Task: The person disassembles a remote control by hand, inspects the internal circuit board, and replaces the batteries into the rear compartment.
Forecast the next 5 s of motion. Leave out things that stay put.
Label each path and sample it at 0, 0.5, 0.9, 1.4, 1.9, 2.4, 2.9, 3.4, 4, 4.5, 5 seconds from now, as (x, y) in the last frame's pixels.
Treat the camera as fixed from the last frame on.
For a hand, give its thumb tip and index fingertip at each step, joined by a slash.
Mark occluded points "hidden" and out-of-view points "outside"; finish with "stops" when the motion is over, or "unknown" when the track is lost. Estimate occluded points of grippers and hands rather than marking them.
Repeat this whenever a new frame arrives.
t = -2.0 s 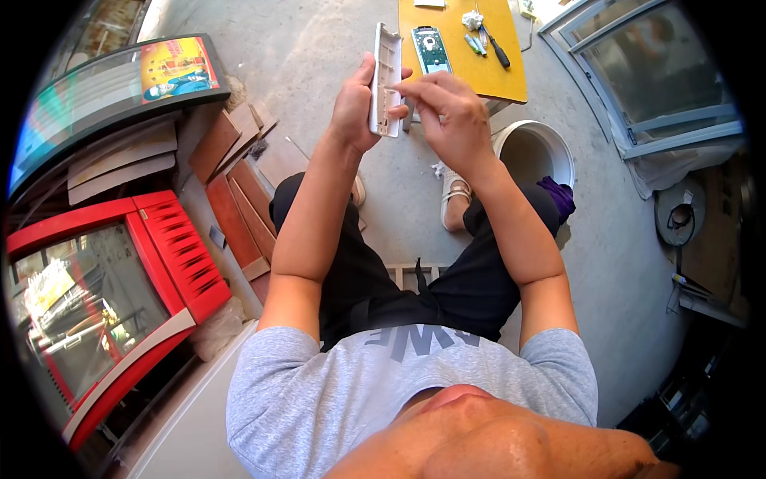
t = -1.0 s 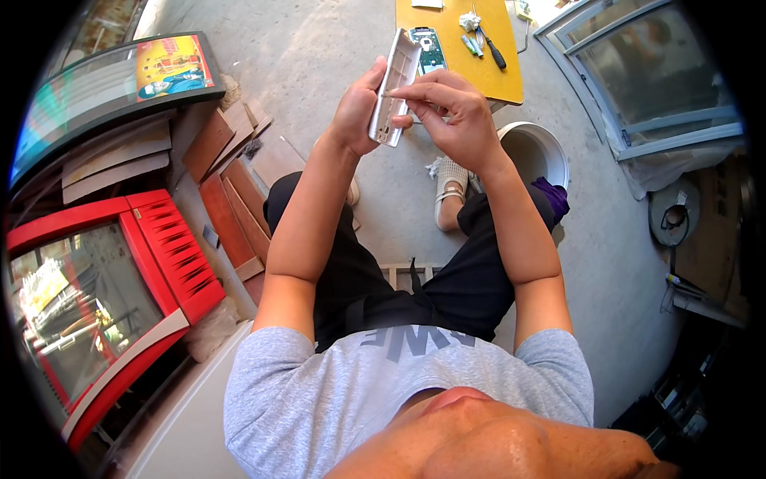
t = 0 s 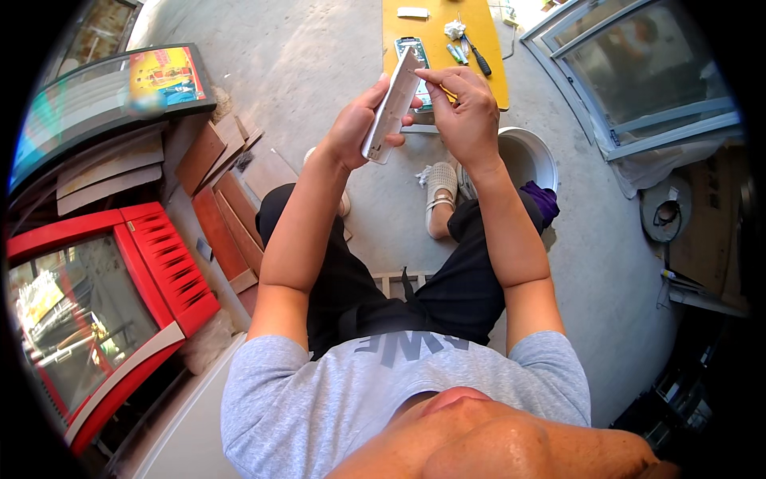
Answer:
white plastic remote back casing: (393, 105) (396, 108) (397, 109) (392, 106) (395, 108) (394, 109) (391, 118) stops
thin cleaning swab stick: (420, 74) (420, 74) (417, 78) (412, 74) (411, 76) (407, 80) (401, 86) (400, 89) (400, 92) (409, 85) (402, 92)
right hand: (433, 85)/(423, 74) (432, 85)/(422, 75) (430, 90)/(418, 79) (427, 94)/(412, 77) (430, 94)/(413, 77) (426, 100)/(408, 81) (419, 100)/(401, 85) (415, 100)/(398, 87) (417, 101)/(402, 88) (424, 96)/(410, 81) (416, 99)/(402, 88)

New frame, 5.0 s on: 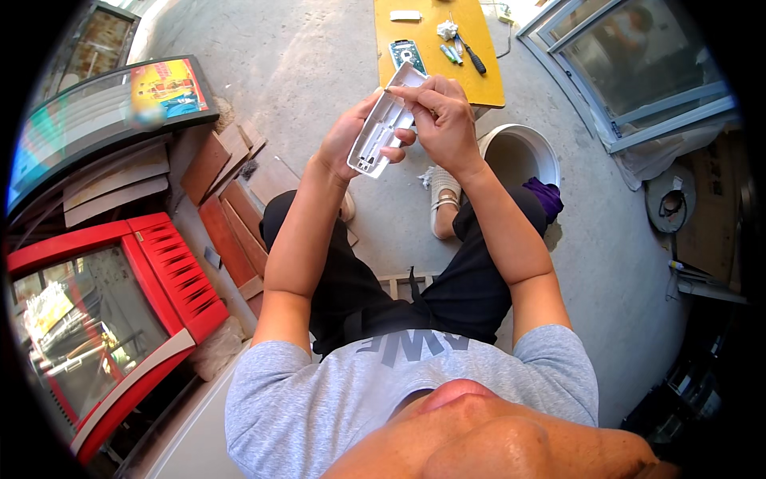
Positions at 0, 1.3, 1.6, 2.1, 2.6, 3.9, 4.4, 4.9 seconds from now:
white plastic remote back casing: (385, 122) (398, 127) (396, 126) (398, 125) (396, 117) (363, 91) (349, 135) (333, 102)
thin cleaning swab stick: (396, 95) (417, 96) (410, 102) (412, 99) (381, 126) hidden hidden hidden
left hand: (378, 88)/(411, 92) (386, 91)/(425, 103) (385, 92)/(416, 103) (384, 90)/(418, 100) (377, 85)/(414, 92) (342, 72)/(356, 70) (341, 79)/(350, 75) (279, 64)/(291, 68)
right hand: (410, 101)/(396, 91) (432, 102)/(422, 94) (422, 106)/(412, 99) (421, 107)/(410, 100) (408, 122)/(395, 117) (356, 105)/(351, 92) (345, 113)/(344, 121) (338, 131)/(343, 80)

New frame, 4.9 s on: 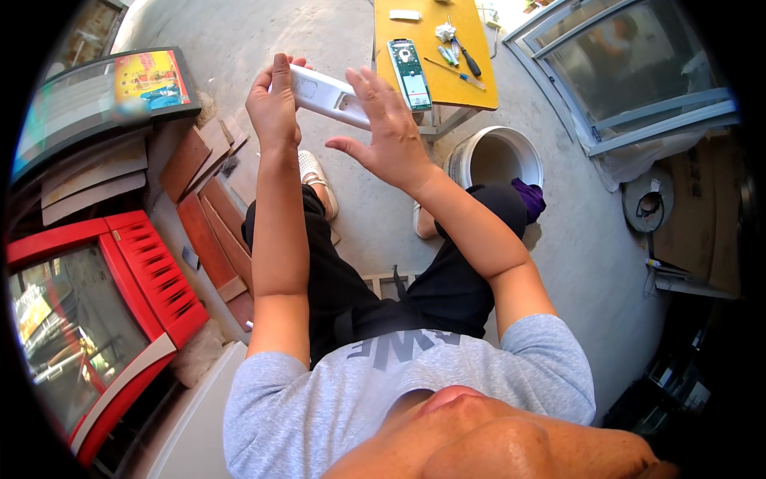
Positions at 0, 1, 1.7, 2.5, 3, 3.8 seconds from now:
white plastic remote back casing: (332, 97) (334, 96) (346, 87) (368, 86) (393, 74) hidden
remote front half with green circuit board: (409, 74) (409, 74) (406, 78) (410, 75) (433, 62) (412, 60)
left hand: (281, 54)/(290, 60) (315, 58)/(323, 47) (332, 66)/(342, 71) (350, 63)/(362, 66) (380, 60)/(385, 54) (387, 37)/(395, 41)
right hand: (338, 127)/(350, 75) (341, 111)/(332, 107) (436, 98)/(414, 106) (436, 93)/(417, 92) (457, 88)/(444, 80) (439, 95)/(432, 81)

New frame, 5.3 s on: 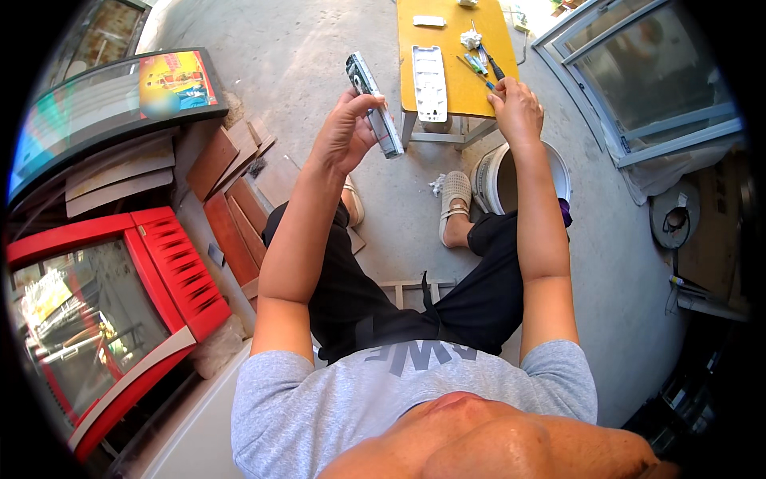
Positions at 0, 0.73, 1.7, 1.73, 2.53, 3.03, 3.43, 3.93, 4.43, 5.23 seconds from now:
remote front half with green circuit board: (375, 104) (386, 110) (389, 111) (388, 112) (398, 118) (413, 130) (405, 125) (407, 126) (405, 127) (414, 133)
small screwdriver with clear blue handle: (483, 80) (461, 82) (444, 105) (443, 106) (444, 127) (442, 126) (453, 128) (437, 140) (452, 129) (446, 127)
left hand: (381, 97)/(375, 85) (397, 101)/(389, 87) (405, 104)/(386, 91) (405, 103)/(385, 91) (415, 106)/(394, 93) (421, 113)/(416, 107) (420, 110)/(410, 104) (421, 113)/(408, 105) (422, 113)/(404, 103) (430, 121)/(413, 109)
right hand: (491, 96)/(501, 89) (480, 82)/(472, 78) (441, 109)/(443, 100) (440, 111)/(442, 102) (427, 116)/(431, 109) (427, 112)/(432, 104) (433, 117)/(436, 111) (427, 119)/(432, 113) (430, 118)/(435, 113) (431, 113)/(435, 103)

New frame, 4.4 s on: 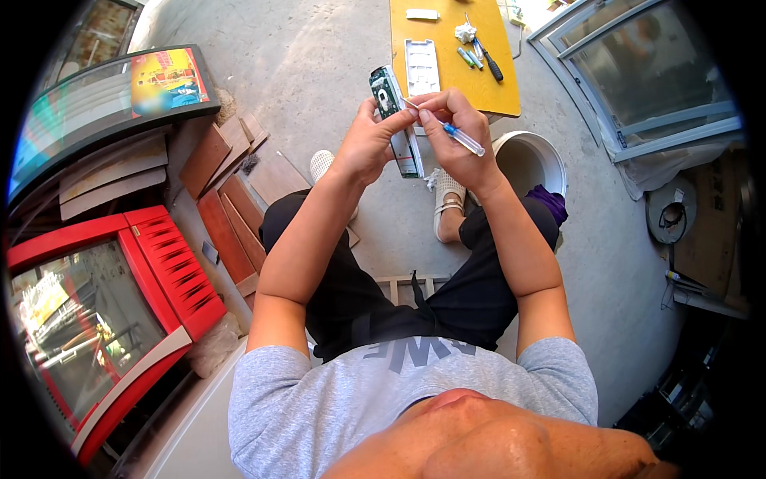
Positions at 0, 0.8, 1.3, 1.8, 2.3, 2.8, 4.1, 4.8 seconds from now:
remote front half with green circuit board: (396, 122) (405, 129) (397, 122) (412, 134) (392, 119) (391, 119) (390, 117) (391, 110)
small screwdriver with clear blue handle: (444, 125) (438, 122) (448, 122) (440, 113) (457, 91) (459, 96) (452, 102) (439, 135)
left hand: (414, 108)/(395, 98) (422, 116)/(405, 104) (413, 106)/(403, 101) (425, 118)/(411, 107) (385, 87)/(396, 98) (389, 89)/(393, 100) (387, 86)/(393, 99) (408, 109)/(388, 90)
right hand: (422, 113)/(427, 108) (423, 108)/(427, 99) (426, 113)/(428, 104) (432, 103)/(431, 91) (444, 90)/(443, 95) (436, 94)/(422, 96) (426, 109)/(421, 100) (422, 123)/(418, 116)

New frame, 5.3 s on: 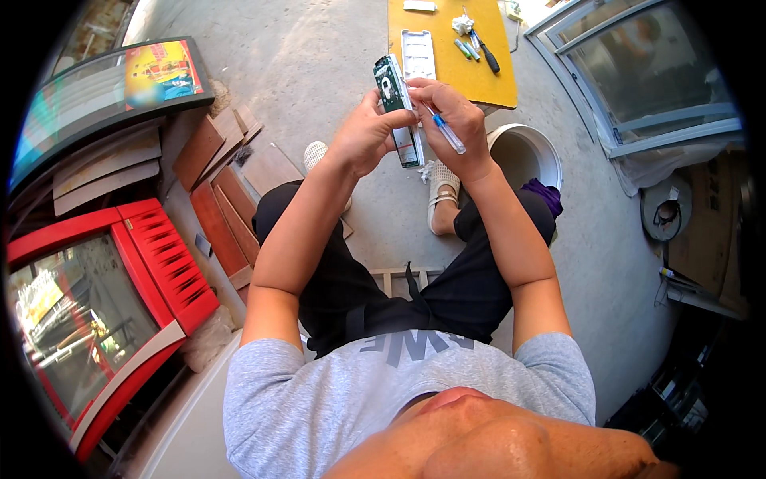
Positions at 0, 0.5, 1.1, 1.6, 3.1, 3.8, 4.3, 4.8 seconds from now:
small screwdriver with clear blue handle: (436, 117) (436, 126) (436, 128) (436, 129) (440, 129) (435, 130) (456, 108) (475, 78)
right hand: (418, 106)/(417, 96) (416, 113)/(416, 106) (417, 111)/(414, 103) (419, 115)/(415, 106) (417, 114)/(417, 103) (417, 112)/(415, 103) (435, 91)/(439, 82) (456, 74)/(447, 79)

